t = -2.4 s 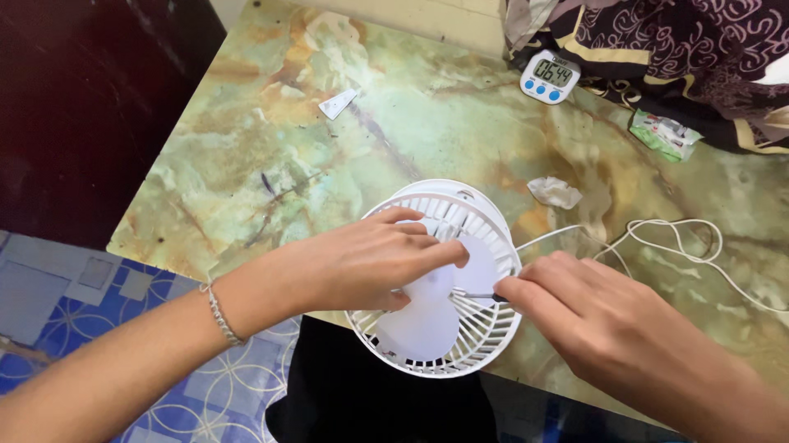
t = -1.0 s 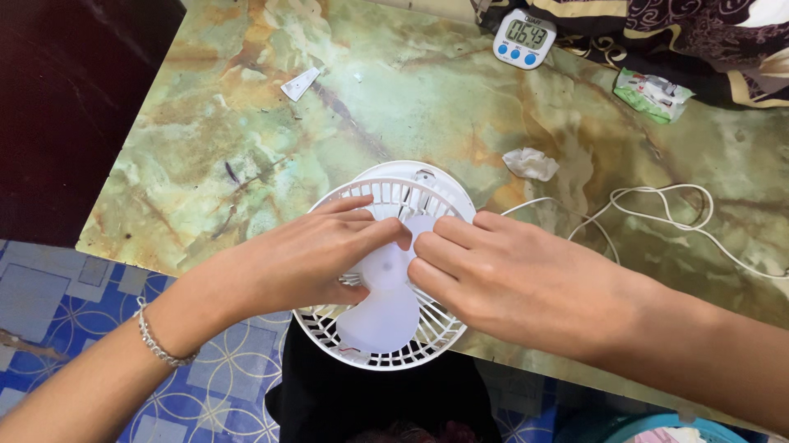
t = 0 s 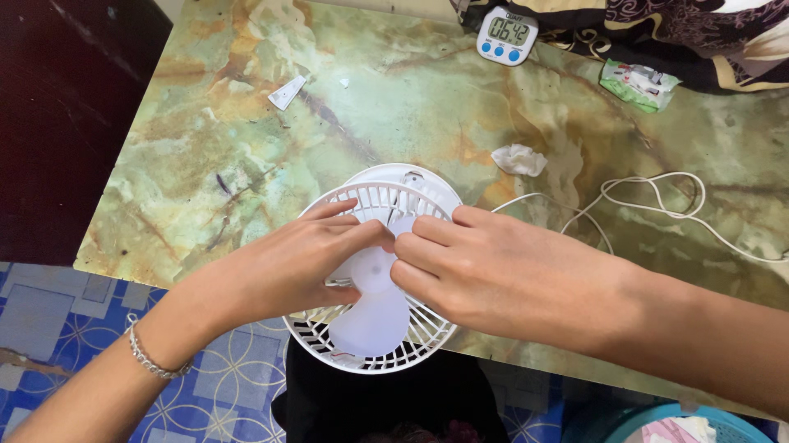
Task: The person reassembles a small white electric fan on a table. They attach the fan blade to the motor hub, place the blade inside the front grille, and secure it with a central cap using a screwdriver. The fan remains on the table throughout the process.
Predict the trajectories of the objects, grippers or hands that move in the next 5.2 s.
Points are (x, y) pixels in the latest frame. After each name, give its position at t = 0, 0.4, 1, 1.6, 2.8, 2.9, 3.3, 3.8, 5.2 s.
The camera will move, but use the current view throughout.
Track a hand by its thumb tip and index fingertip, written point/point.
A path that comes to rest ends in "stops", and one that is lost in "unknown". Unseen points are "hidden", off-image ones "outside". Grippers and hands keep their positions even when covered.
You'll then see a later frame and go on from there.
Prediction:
small white electric fan: (374, 273) (375, 273) (376, 277) (378, 278) (383, 278) (382, 279) (384, 279) (384, 282) (385, 285)
left hand: (353, 303)/(382, 248) (352, 303)/(379, 249) (354, 310)/(388, 259) (355, 309)/(381, 253) (362, 305)/(379, 263) (359, 304)/(379, 261) (361, 305)/(397, 253) (359, 307)/(383, 258) (358, 316)/(390, 267)
right hand: (454, 296)/(427, 277) (442, 293)/(423, 274) (440, 297)/(430, 274) (440, 307)/(420, 286) (424, 315)/(429, 294) (420, 312)/(427, 293) (434, 319)/(423, 281) (425, 321)/(430, 300) (426, 309)/(435, 295)

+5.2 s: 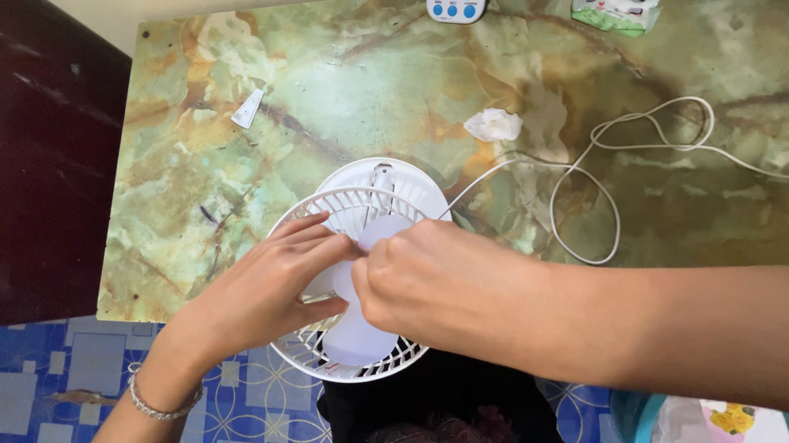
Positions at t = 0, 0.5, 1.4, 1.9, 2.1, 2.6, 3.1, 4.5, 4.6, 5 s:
small white electric fan: (359, 277) (358, 280) (359, 276) (357, 283) (355, 285) (356, 280) (357, 281) (355, 288) (355, 288) (349, 295)
black-handled screwdriver: hidden hidden hidden hidden hidden hidden hidden (402, 248) (409, 149) (397, 187)
left hand: (340, 311)/(358, 259) (340, 309)/(348, 256) (340, 310)/(361, 262) (343, 313)/(347, 256) (341, 316)/(344, 262) (336, 313)/(345, 264) (340, 315)/(357, 262) (297, 327)/(247, 258) (255, 344)/(162, 301) (299, 321)/(284, 268)
right hand: (401, 293)/(406, 278) (418, 307)/(402, 282) (413, 297)/(413, 280) (415, 297)/(392, 266) (397, 311)/(396, 293) (405, 291)/(403, 274) (410, 276)/(416, 266) (408, 226)/(408, 227) (413, 179)/(410, 166) (405, 197)/(419, 193)

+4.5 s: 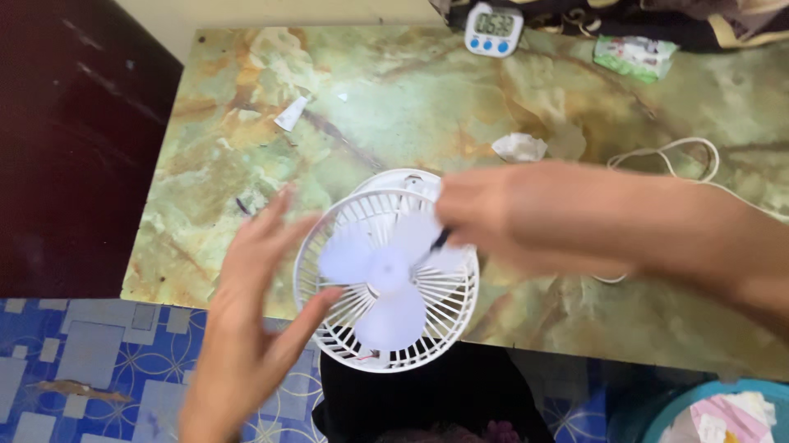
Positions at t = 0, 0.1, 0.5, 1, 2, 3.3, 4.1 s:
small white electric fan: (387, 276) (387, 276) (377, 285) (362, 274) (359, 278) (374, 263) (382, 253)
black-handled screwdriver: (440, 240) (455, 157) (429, 196) (418, 280) (401, 274) (401, 263) (405, 264)
left hand: (332, 304)/(303, 229) (294, 313)/(210, 263) (322, 308)/(307, 261) (295, 256)/(299, 213) (344, 328)/(347, 249) (346, 280)/(368, 217) (353, 247)/(365, 209)
right hand: (451, 219)/(445, 223) (458, 180)/(451, 173) (437, 204)/(446, 204) (434, 295)/(431, 279) (412, 286)/(408, 268) (408, 278)/(410, 256) (410, 277)/(410, 259)

